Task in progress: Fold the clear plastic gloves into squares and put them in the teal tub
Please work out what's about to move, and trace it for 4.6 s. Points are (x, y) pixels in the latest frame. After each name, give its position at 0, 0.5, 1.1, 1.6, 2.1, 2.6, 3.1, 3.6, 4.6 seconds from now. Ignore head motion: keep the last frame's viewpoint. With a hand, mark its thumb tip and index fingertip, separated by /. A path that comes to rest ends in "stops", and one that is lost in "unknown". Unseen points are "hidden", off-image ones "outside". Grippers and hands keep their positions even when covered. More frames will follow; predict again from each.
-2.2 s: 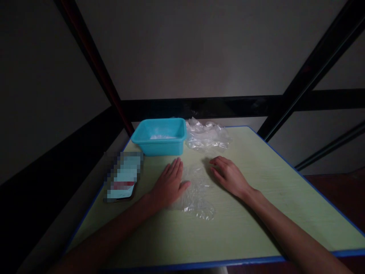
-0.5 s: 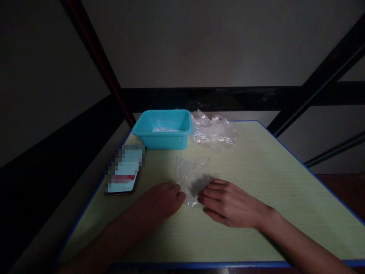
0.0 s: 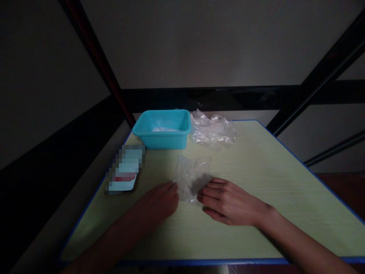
clear plastic glove: (192, 180) (193, 180) (192, 179) (191, 177) (193, 176) (192, 177) (192, 178) (193, 173) (190, 168)
left hand: (166, 200)/(175, 199) (170, 195)/(176, 200) (172, 196)/(175, 202) (180, 200)/(183, 190) (176, 191)/(179, 194) (176, 191)/(180, 193) (174, 189)/(181, 190) (176, 180)/(173, 187) (181, 170)/(180, 170)
right hand: (203, 210)/(201, 205) (204, 212)/(202, 206) (193, 205)/(195, 207) (198, 197)/(200, 204) (213, 201)/(207, 196) (215, 193)/(210, 196) (213, 192)/(212, 196) (211, 181)/(215, 187) (201, 167)/(206, 165)

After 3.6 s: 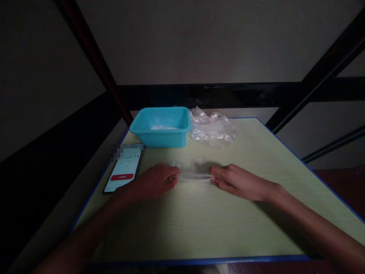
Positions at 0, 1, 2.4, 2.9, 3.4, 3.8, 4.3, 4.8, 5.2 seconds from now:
clear plastic glove: (193, 172) (190, 167) (185, 166) (185, 166) (188, 163) (191, 166) (195, 166) (196, 166) (178, 163)
left hand: (175, 179)/(172, 186) (180, 169)/(180, 169) (174, 163)/(175, 163) (166, 159)/(166, 155) (188, 176)/(186, 159) (189, 177)/(186, 160) (190, 177)/(187, 160) (189, 176)/(187, 157) (197, 175)/(194, 159)
right hand: (211, 180)/(215, 186) (201, 165)/(206, 164) (189, 198)/(185, 169) (189, 198)/(185, 169) (189, 198)/(185, 169) (199, 200)/(194, 168) unknown

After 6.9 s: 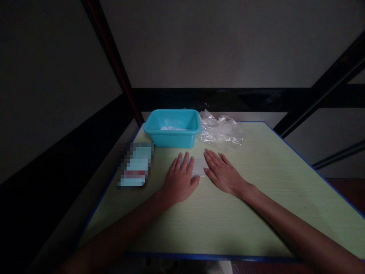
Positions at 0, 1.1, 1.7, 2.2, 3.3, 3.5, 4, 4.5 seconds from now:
clear plastic glove: (198, 165) (196, 162) (199, 162) (193, 175) (204, 174) (202, 172) (201, 172) (200, 170)
right hand: (205, 169)/(204, 155) (186, 179)/(190, 183) (182, 180)/(185, 184) (195, 172)/(195, 178) (213, 155)/(215, 160) (209, 166)/(210, 165) (207, 168)/(211, 167) (209, 168)/(209, 164)

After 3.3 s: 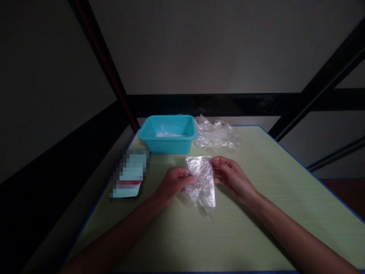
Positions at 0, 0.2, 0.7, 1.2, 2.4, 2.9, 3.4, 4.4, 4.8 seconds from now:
left hand: (198, 179)/(199, 179) (197, 176)/(196, 177) (194, 176)/(193, 176) (192, 172)/(193, 176) (194, 176)/(189, 163) (191, 175)/(191, 171) (189, 172)/(187, 169) (186, 173)/(183, 170) (186, 172)/(180, 171)
right hand: (209, 162)/(211, 167) (205, 174)/(206, 173) (204, 176)/(207, 174) (205, 176)/(205, 172) (203, 175)/(206, 172) (203, 175)/(206, 172) (204, 176)/(207, 170) stops

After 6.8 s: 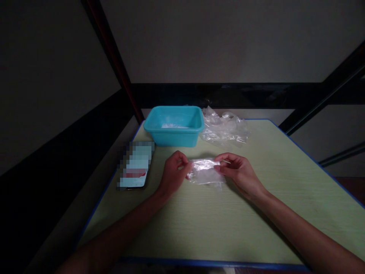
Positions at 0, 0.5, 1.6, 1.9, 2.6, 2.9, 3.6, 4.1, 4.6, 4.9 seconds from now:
clear plastic glove: (205, 171) (204, 172) (203, 169) (205, 168) (203, 182) (205, 178) (206, 173) (205, 171) (205, 167) (205, 167)
left hand: (194, 164)/(186, 165) (193, 163)/(188, 163) (203, 170)/(203, 169) (204, 170)/(204, 167) (202, 168)/(200, 174) (200, 167)/(199, 173) (197, 158)/(193, 167) (204, 173)/(203, 171) stops
right hand: (214, 168)/(215, 162) (214, 169)/(214, 163) (210, 175)/(203, 156) (210, 173)/(205, 152) (208, 183)/(196, 165) (210, 181)/(198, 162) (211, 177)/(201, 158) (211, 174)/(203, 154) (215, 165)/(206, 157) (213, 170)/(207, 162)

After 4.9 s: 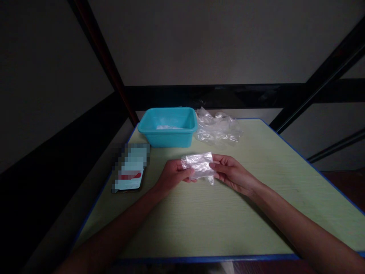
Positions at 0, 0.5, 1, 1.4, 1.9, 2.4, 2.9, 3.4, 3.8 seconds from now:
clear plastic glove: (199, 166) (198, 163) (198, 162) (203, 166) (204, 180) (199, 164) (199, 165) (203, 163) (206, 161)
left hand: (197, 171)/(197, 169) (198, 174)/(197, 173) (198, 174)/(197, 174) (192, 165)/(193, 168) (199, 178)/(196, 185) (195, 165)/(193, 169) (197, 165)/(194, 169) (199, 168)/(197, 172) (201, 170)/(199, 173)
right hand: (206, 168)/(200, 161) (206, 164)/(200, 159) (206, 171)/(201, 162) (210, 165)/(203, 161) (209, 175)/(203, 174) (212, 162)/(208, 138) (204, 166)/(198, 149) (206, 166)/(202, 147) (205, 166)/(205, 143)

